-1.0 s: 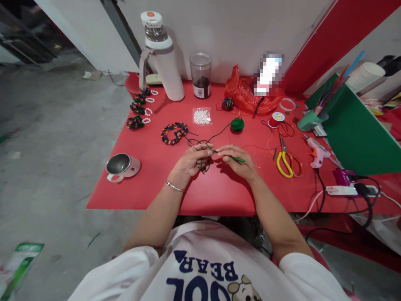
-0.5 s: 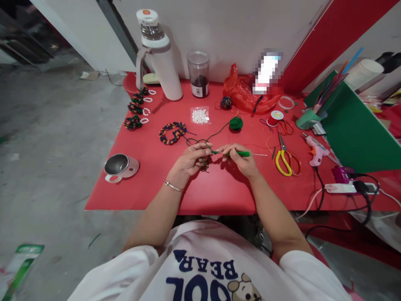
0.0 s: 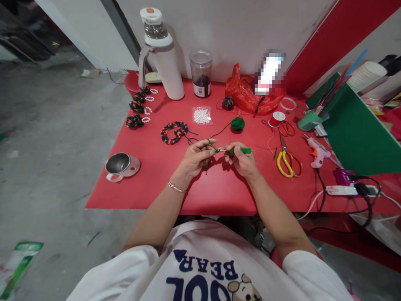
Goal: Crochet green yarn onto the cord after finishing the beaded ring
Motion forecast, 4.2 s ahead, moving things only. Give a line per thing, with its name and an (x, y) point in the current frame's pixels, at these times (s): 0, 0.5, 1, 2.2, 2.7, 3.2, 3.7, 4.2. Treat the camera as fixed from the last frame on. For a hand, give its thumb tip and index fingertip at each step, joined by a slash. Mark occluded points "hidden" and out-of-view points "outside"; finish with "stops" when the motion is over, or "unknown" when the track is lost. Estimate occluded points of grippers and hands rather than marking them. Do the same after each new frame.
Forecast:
green-handled crochet hook: (242, 150) (241, 153) (239, 155) (244, 167) (256, 182) (258, 185) (262, 196) (262, 198)
green yarn crochet piece: (216, 150) (216, 149) (214, 148) (222, 142) (222, 154) (220, 158) (220, 165) (219, 170)
left hand: (218, 153)/(216, 142) (220, 153)/(216, 141) (220, 150)/(215, 136) (227, 151)/(231, 127) (224, 160)/(228, 137) (221, 164)/(230, 143) (217, 171)/(234, 152) (213, 175)/(235, 163)
right hand: (236, 145)/(228, 150) (230, 148)/(223, 152) (227, 154)/(221, 152) (230, 163)/(222, 155) (236, 176)/(226, 168) (237, 181)/(227, 173) (239, 193)/(228, 186) (240, 196)/(228, 191)

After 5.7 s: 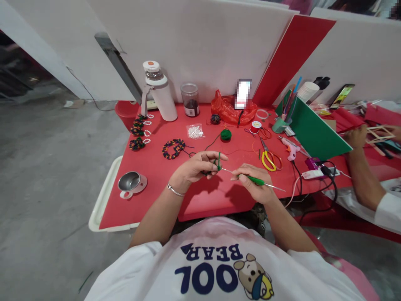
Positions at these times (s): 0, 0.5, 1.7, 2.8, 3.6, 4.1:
green-handled crochet hook: (253, 179) (237, 169) (259, 162) (261, 153) (258, 151) (258, 151)
green yarn crochet piece: (219, 167) (218, 160) (228, 149) stops
left hand: (218, 171)/(226, 161) (221, 164)/(222, 153) (233, 151)/(228, 147) (235, 147)/(230, 146) stops
right hand: (240, 176)/(232, 175) (227, 166)/(223, 163) (281, 150)/(250, 155) (278, 145)/(253, 148) (277, 141)/(251, 146) (274, 141)/(249, 149)

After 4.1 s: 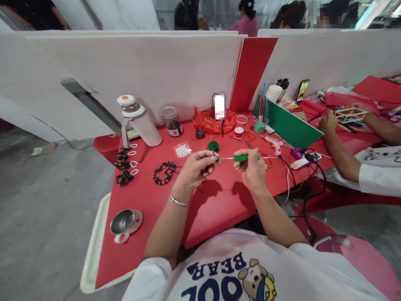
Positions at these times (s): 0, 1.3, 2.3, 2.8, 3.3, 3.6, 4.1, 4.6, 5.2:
green-handled crochet hook: (244, 158) (241, 158) (240, 159) (240, 159) (239, 160) (236, 159) (234, 164) (235, 168) (235, 168)
left hand: (220, 159)/(218, 158) (219, 157)/(216, 156) (220, 157)/(215, 157) (220, 157)/(215, 157) (221, 157)/(216, 157) (224, 161)/(218, 156) (224, 162)/(221, 150) (223, 160)/(219, 149) (224, 161)/(222, 151)
right hand: (255, 146)/(236, 157) (242, 148)/(236, 154) (241, 150)/(236, 156) (240, 149)/(236, 155) (239, 148)/(235, 155) (237, 153)/(231, 156) (223, 170)/(219, 165) (223, 166)/(221, 162) (223, 163)/(218, 160)

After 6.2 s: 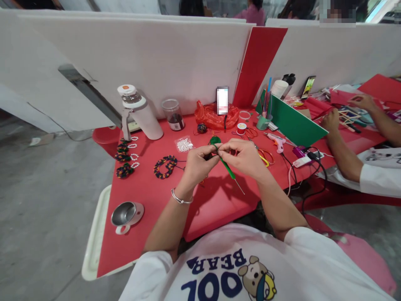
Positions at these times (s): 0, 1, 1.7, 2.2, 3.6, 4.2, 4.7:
green-handled crochet hook: (229, 171) (203, 147) (223, 162) (233, 156) (235, 148) (236, 148) (239, 148)
green yarn crochet piece: (217, 150) (190, 139) (209, 148) (215, 145) (214, 149) (215, 153) (216, 153)
left hand: (220, 157)/(223, 157) (192, 141)/(190, 131) (213, 151)/(212, 138) (217, 149)/(213, 137) (213, 153)/(211, 140) stops
right hand: (221, 152)/(217, 154) (252, 209)/(238, 212) (213, 157)/(207, 150) (222, 151)/(217, 146) (232, 147)/(222, 146) (234, 147)/(226, 149) (235, 148)/(230, 154)

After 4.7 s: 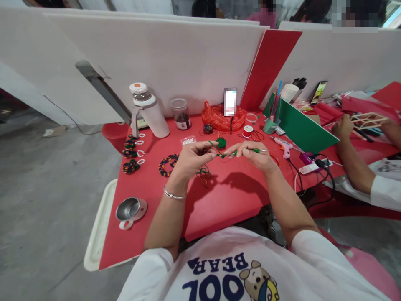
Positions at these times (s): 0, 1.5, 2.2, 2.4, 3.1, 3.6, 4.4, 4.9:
green-handled crochet hook: (247, 151) (244, 159) (248, 156) (248, 157) (245, 161) (235, 165) (231, 165) (240, 167)
green yarn crochet piece: (222, 156) (219, 152) (220, 153) (220, 153) (218, 153) (215, 147) (218, 151) (216, 156)
left hand: (218, 155)/(219, 145) (218, 152)/(217, 141) (220, 154)/(219, 141) (219, 154)/(219, 142) (217, 154)/(217, 142) (216, 148)/(212, 138) (220, 152)/(218, 143) (217, 156)/(217, 146)
right hand: (243, 152)/(237, 157) (235, 158)/(229, 162) (238, 156)/(231, 160) (238, 157)/(232, 161) (235, 160)/(228, 164) (226, 168)/(219, 167) (221, 168)/(216, 165) (230, 171)/(224, 171)

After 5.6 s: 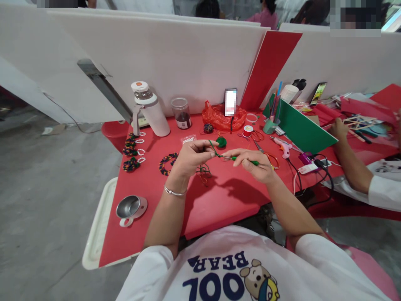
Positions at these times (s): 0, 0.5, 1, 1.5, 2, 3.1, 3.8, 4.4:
green-handled crochet hook: (246, 161) (243, 163) (237, 162) (242, 162) (243, 162) (249, 161) (241, 159) (243, 158)
left hand: (217, 155)/(218, 145) (222, 152)/(220, 141) (226, 149)/(219, 138) (221, 151)/(219, 141) (220, 151)/(218, 143) (218, 155)/(219, 144) (224, 151)/(223, 140) (219, 154)/(220, 142)
right hand: (241, 163)/(232, 168) (231, 161)/(226, 157) (227, 157)/(222, 150) (228, 162)/(224, 156) (230, 163)/(226, 158) (236, 159)/(230, 158) (231, 155)/(225, 152) (229, 159)/(227, 153)

